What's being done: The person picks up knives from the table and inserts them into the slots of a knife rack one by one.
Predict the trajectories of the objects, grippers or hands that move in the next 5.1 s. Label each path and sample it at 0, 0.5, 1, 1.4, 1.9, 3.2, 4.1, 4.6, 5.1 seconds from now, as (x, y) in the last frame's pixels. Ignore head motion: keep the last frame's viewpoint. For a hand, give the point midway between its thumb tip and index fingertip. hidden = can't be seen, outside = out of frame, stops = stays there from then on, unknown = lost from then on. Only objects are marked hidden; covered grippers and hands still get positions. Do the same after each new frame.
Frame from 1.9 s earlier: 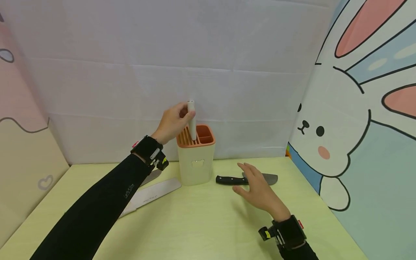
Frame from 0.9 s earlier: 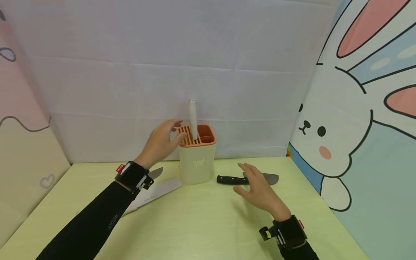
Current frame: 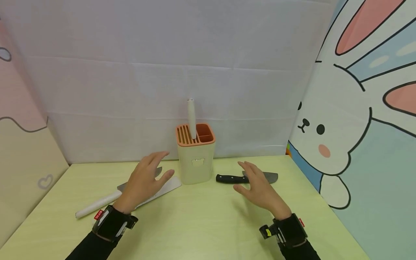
black-handled knife: (246, 178) (246, 178) (246, 178) (246, 178) (246, 178) (247, 178) (246, 181) (241, 182) (237, 184)
left hand: (170, 163) (170, 175) (169, 176) (169, 176) (170, 177) (171, 178) stops
right hand: (235, 175) (235, 176) (232, 177) (230, 177) (228, 176) (230, 179) (229, 183) (224, 182) (220, 183)

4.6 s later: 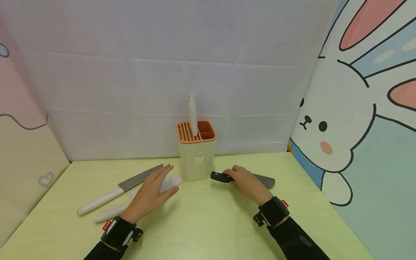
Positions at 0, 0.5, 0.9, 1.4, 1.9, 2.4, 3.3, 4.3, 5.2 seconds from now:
black-handled knife: (243, 180) (238, 182) (233, 181) (226, 179) (221, 174) (215, 168) (210, 172) stops
right hand: (226, 179) (222, 181) (216, 180) (212, 175) (208, 167) (208, 159) (209, 157) (207, 158) (206, 158)

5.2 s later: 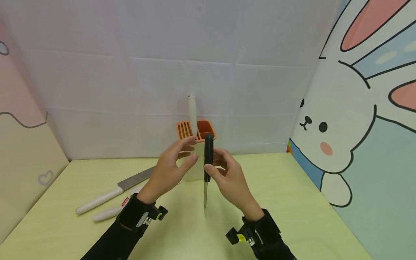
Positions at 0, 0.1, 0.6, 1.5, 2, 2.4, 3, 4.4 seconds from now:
black-handled knife: (207, 173) (207, 173) (206, 174) (207, 170) (206, 166) (207, 166) (205, 161) (193, 97)
left hand: (195, 148) (197, 146) (206, 142) (213, 140) (211, 140) (211, 141) (205, 132) (195, 58)
right hand: (205, 158) (205, 158) (204, 159) (206, 156) (205, 157) (206, 157) (212, 155) (240, 159)

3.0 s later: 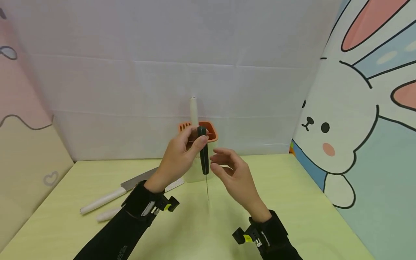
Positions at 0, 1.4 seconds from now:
black-handled knife: (205, 165) (192, 103)
left hand: (205, 137) (193, 65)
right hand: (212, 159) (241, 162)

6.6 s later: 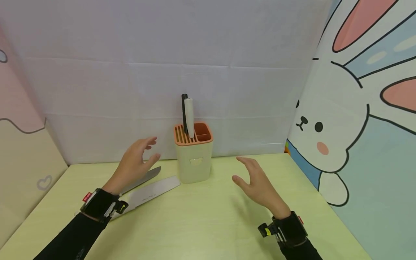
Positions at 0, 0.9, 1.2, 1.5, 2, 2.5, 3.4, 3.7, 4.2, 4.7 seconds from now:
white cleaver knife: (138, 198) (138, 198) (138, 198) (138, 198) (138, 198) (138, 198) (140, 203) (142, 204) (152, 208) (166, 208)
left hand: (157, 147) (142, 184) (138, 190) (134, 195) (130, 207) (127, 211) (128, 216) (130, 217) (137, 220) (151, 221)
right hand: (234, 168) (234, 177) (234, 179) (232, 181) (232, 184) stops

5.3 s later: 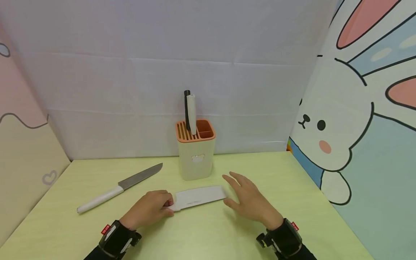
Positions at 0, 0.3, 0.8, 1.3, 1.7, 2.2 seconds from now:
white cleaver knife: (184, 200) (193, 201) (204, 202) (207, 201) stops
left hand: (171, 211) (180, 212) (192, 211) (196, 209) (196, 209) (191, 200)

